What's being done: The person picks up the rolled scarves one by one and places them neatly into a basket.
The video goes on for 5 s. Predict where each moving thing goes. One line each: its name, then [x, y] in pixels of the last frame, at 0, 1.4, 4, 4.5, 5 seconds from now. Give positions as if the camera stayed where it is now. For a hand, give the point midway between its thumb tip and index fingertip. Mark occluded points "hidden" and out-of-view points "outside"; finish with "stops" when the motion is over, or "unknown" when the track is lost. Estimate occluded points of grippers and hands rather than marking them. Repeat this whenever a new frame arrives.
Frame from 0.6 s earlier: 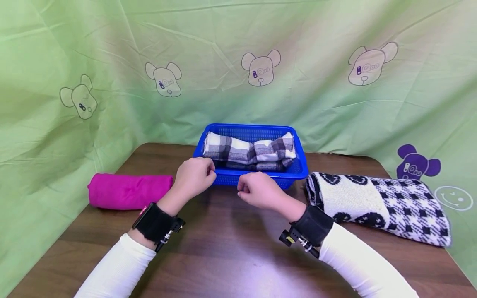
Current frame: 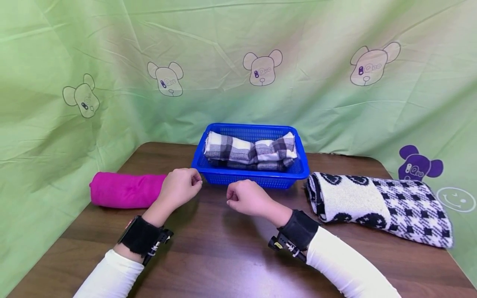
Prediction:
pink rolled scarf: [130, 190] [130, 190] [149, 194] stops
left hand: [197, 183] [158, 187] unknown
right hand: [227, 203] [202, 209] [177, 196] stops

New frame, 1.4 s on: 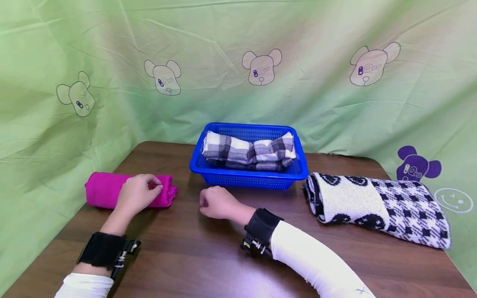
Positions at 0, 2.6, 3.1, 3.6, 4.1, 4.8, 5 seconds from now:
pink rolled scarf: [128, 189] [146, 195] [147, 196] [148, 197] [148, 198] [152, 196] [155, 195]
right hand: [200, 210] [175, 196] [175, 196] [176, 196] [176, 198] [185, 198] [187, 197]

